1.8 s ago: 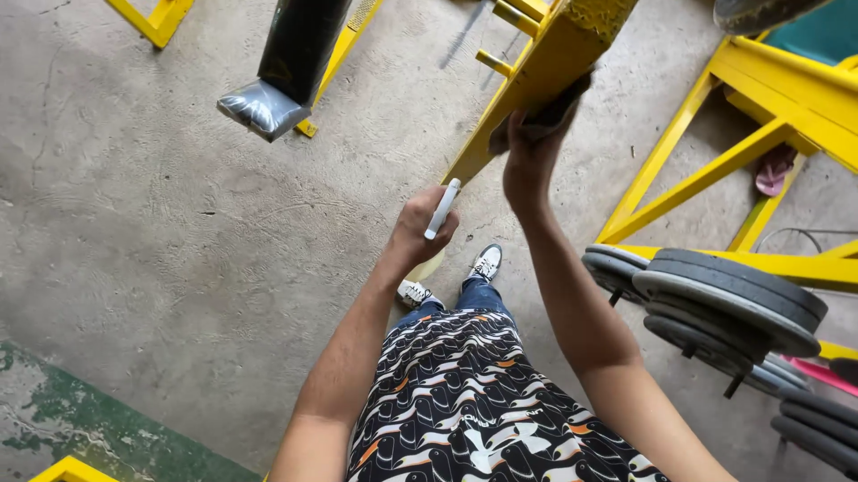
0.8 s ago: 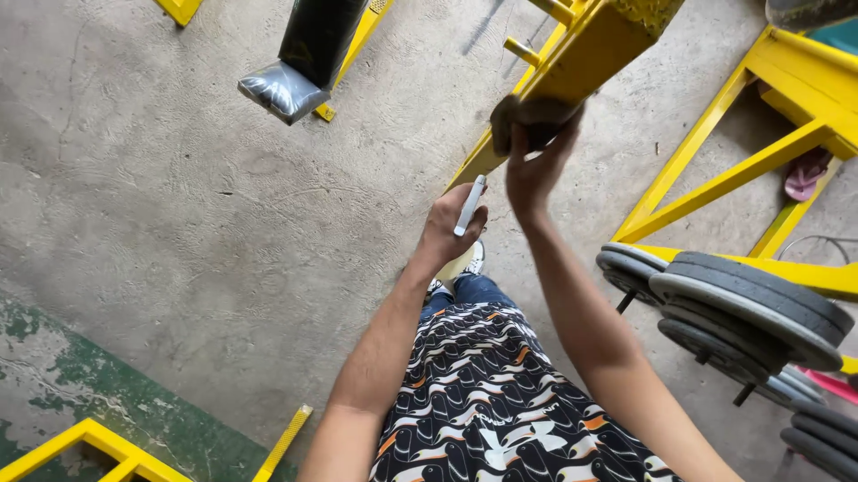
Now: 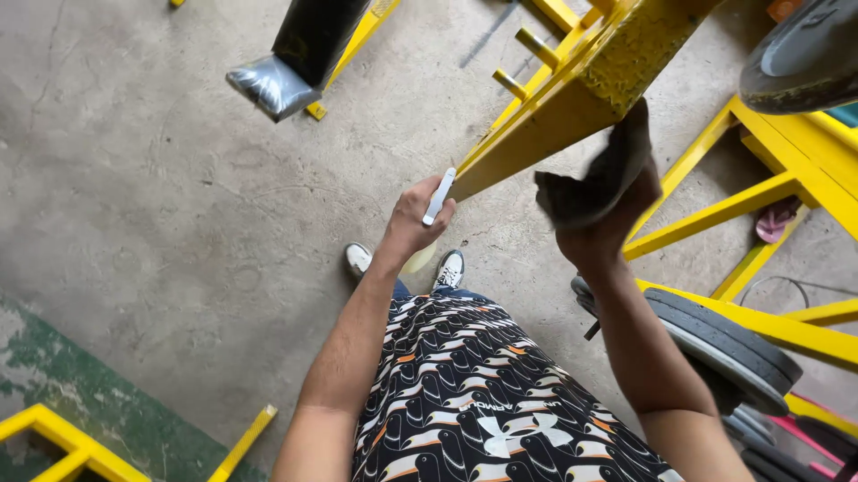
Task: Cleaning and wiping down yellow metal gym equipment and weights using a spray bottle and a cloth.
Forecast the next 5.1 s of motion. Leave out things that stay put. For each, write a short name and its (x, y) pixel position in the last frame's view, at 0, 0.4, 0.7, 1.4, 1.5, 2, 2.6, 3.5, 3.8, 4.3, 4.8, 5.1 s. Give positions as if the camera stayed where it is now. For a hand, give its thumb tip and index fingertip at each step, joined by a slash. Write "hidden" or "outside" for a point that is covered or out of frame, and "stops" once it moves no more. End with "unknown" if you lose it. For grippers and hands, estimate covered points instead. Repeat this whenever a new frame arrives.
spray bottle with white trigger head: (432, 214) (402, 174) (347, 149) (357, 150) (364, 153) (383, 149) (411, 103) outside outside (376, 0) outside outside
gray cleaning cloth: (597, 181) (513, 99) (490, 140) (541, 100) (498, 136) (525, 105) (479, 148) (491, 55) (482, 47) (488, 50) (519, 14) (507, 9)
left hand: (448, 202)/(447, 185) (422, 166)/(424, 155) (373, 149)/(375, 139) (377, 157)/(390, 145) (382, 158)/(394, 146) (405, 150)/(413, 140) (433, 100)/(441, 92) (392, 5)/outside outside (407, 3)/outside outside outside
right hand: (544, 170)/(632, 132) (486, 141)/(478, 103) (459, 157)/(476, 130) (502, 159)/(507, 115) (490, 174)/(492, 141) (498, 157)/(499, 130) (451, 168)/(463, 156) (474, 66)/(490, 28) (487, 59)/(489, 50) (471, 68)/(478, 45) (517, 1)/outside (498, 18)/(501, 17)

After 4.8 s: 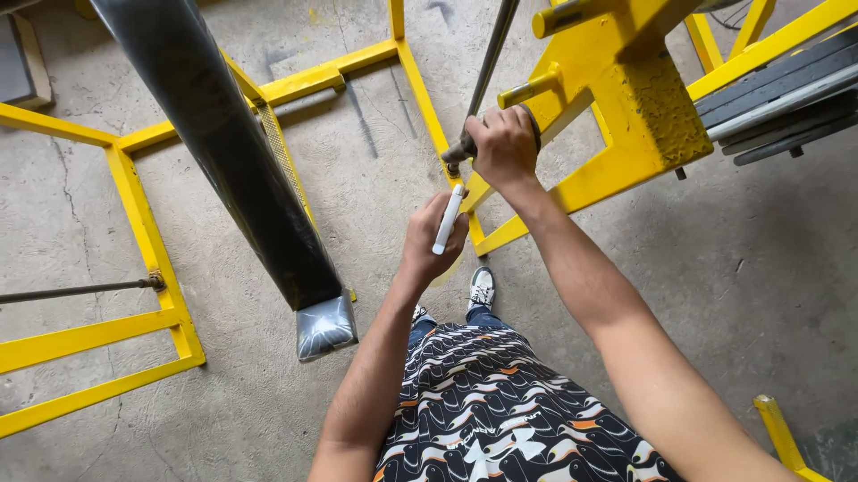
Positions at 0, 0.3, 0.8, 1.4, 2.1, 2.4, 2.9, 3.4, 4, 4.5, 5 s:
spray bottle with white trigger head: (442, 238) (436, 241) (448, 208) (445, 199) (458, 214) (447, 220) (488, 208) (457, 222) (423, 244) (418, 244) (419, 255)
gray cleaning cloth: (491, 137) (472, 141) (516, 108) (482, 93) (605, 66) (640, 79) (574, 50) (616, 79) (555, 150) (501, 173) (486, 144)
left hand: (461, 215)/(461, 194) (455, 215)/(455, 192) (471, 182)/(469, 165) (468, 172)/(464, 160) (483, 185)/(483, 154) (475, 190)/(473, 156) (515, 182)/(513, 148) (481, 198)/(478, 174) (444, 221)/(440, 196) (434, 224)/(429, 203) (427, 240)/(423, 223)
right hand: (480, 133)/(472, 126) (476, 151)/(475, 148) (507, 137)/(515, 112) (468, 97)/(491, 100) (547, 124)/(549, 50) (566, 131)/(575, 68) (544, 71)/outside (571, 126)/(573, 63) (521, 162)/(523, 128) (475, 204)/(468, 186) (481, 196)/(478, 153)

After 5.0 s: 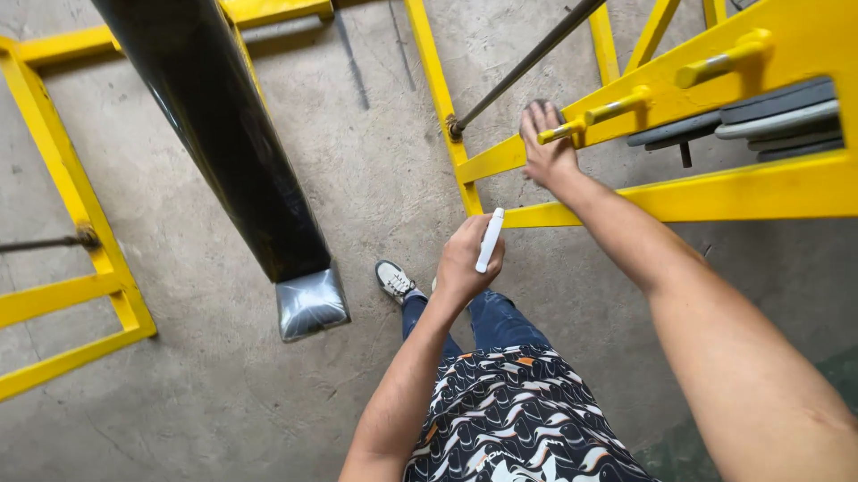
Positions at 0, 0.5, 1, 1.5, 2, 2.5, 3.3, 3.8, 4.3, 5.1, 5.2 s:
spray bottle with white trigger head: (485, 256) (489, 237) (472, 260) (481, 259) (468, 270) (489, 263) (479, 267) (407, 314) (342, 344) (301, 375) (296, 377)
gray cleaning cloth: (540, 115) (508, 147) (482, 158) (517, 150) (510, 215) (544, 203) (501, 209) (435, 249) (325, 301) (275, 329) (271, 338)
left hand: (498, 238)/(493, 216) (491, 226)/(485, 209) (471, 245)/(464, 234) (482, 242)/(475, 226) (472, 253)/(467, 237) (495, 253)/(492, 232) (482, 260)/(475, 245) (400, 297)/(399, 301) (333, 330)/(329, 333) (296, 361)/(286, 363) (289, 363)/(281, 363)
right hand: (525, 176)/(528, 125) (515, 160)/(503, 144) (491, 173)/(483, 163) (516, 178)/(510, 162) (510, 208)/(512, 202) (536, 208)/(532, 195) (500, 219)/(496, 208) (451, 248)/(436, 242) (338, 307)/(321, 291) (270, 336)/(270, 331) (275, 348)/(271, 346)

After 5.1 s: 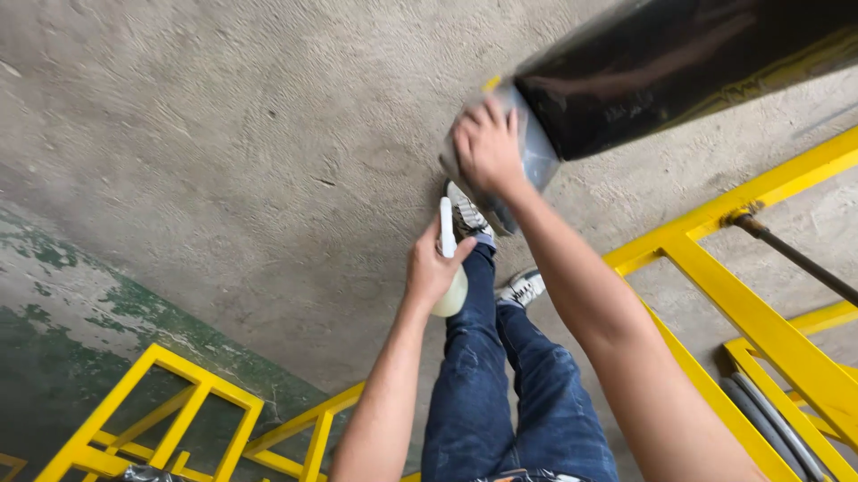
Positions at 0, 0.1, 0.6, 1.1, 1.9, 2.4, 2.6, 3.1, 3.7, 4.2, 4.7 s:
spray bottle with white trigger head: (449, 252) (444, 247) (442, 233) (480, 238) (544, 204) (579, 192) (576, 202) (576, 224) (616, 220) (706, 186) (817, 128)
gray cleaning cloth: (472, 141) (466, 151) (478, 145) (517, 170) (643, 64) (548, 75) (555, 39) (582, 131) (662, 88) outside outside
left hand: (474, 238)/(446, 205) (468, 231)/(443, 199) (468, 217)/(442, 182) (506, 221)/(485, 190) (563, 179)/(542, 157) (588, 170)/(560, 156) (582, 178)/(554, 165) (589, 203)/(570, 188) (633, 198)/(606, 171) (734, 156)/(695, 131) outside/(818, 63)
right hand: (459, 139)/(458, 128) (455, 168)/(447, 152) (469, 161)/(470, 136) (488, 195)/(501, 162) (647, 108)/(639, 63) (537, 121)/(510, 89) (542, 40)/(565, 30) (609, 166)/(578, 162) (674, 129)/(636, 117) outside outside

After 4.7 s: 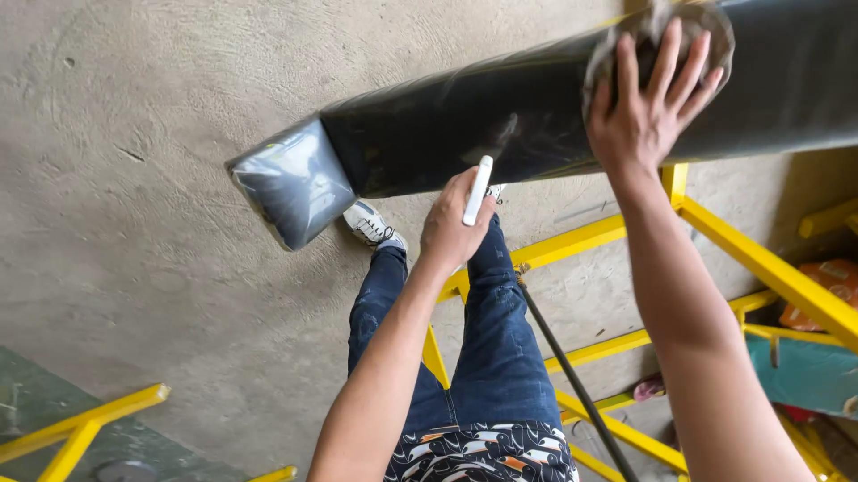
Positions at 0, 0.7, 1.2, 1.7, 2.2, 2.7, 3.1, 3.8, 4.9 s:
spray bottle with white trigger head: (472, 212) (557, 204) (699, 152) (853, 130) outside outside outside outside outside
gray cleaning cloth: (660, 56) (788, 77) (851, 87) outside outside outside outside outside outside
left hand: (490, 198)/(478, 168) (591, 194)/(574, 158) (762, 145)/(719, 100) outside outside outside outside outside outside
right hand: (608, 95)/(617, 57) (736, 64)/(773, 22) unknown

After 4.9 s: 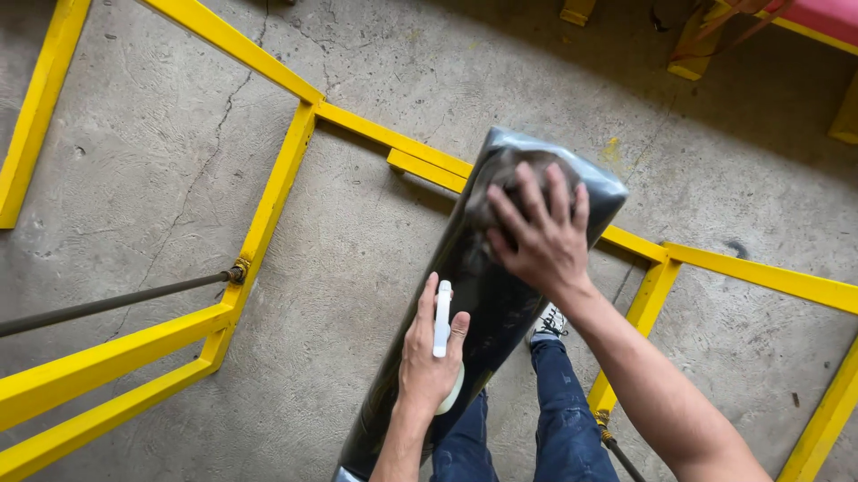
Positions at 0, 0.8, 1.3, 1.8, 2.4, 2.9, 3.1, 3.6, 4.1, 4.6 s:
spray bottle with white trigger head: (442, 344) (622, 268) (574, 263) (560, 274) (532, 251) (535, 251) (537, 251) (545, 245) (569, 244) (597, 245)
gray cleaning cloth: (523, 190) (597, 150) (524, 184) (538, 174) (492, 184) (541, 210) (561, 217) (530, 194) (578, 218) (635, 239)
left hand: (469, 314)/(430, 274) (645, 262)/(617, 232) (587, 250)/(551, 234) (561, 241)/(534, 232) (540, 238)/(518, 229) (542, 237)/(521, 229) (545, 236)/(523, 229) (555, 235)/(535, 223) (580, 237)/(564, 223) (611, 241)/(597, 225)
right hand: (489, 229)/(494, 187) (598, 152)/(588, 134) (532, 192)/(514, 167) (539, 182)/(525, 159) (504, 196)/(490, 181) (544, 226)/(533, 207) (551, 228)/(547, 210) (538, 212)/(519, 200) (575, 227)/(569, 218) (619, 251)/(620, 234)

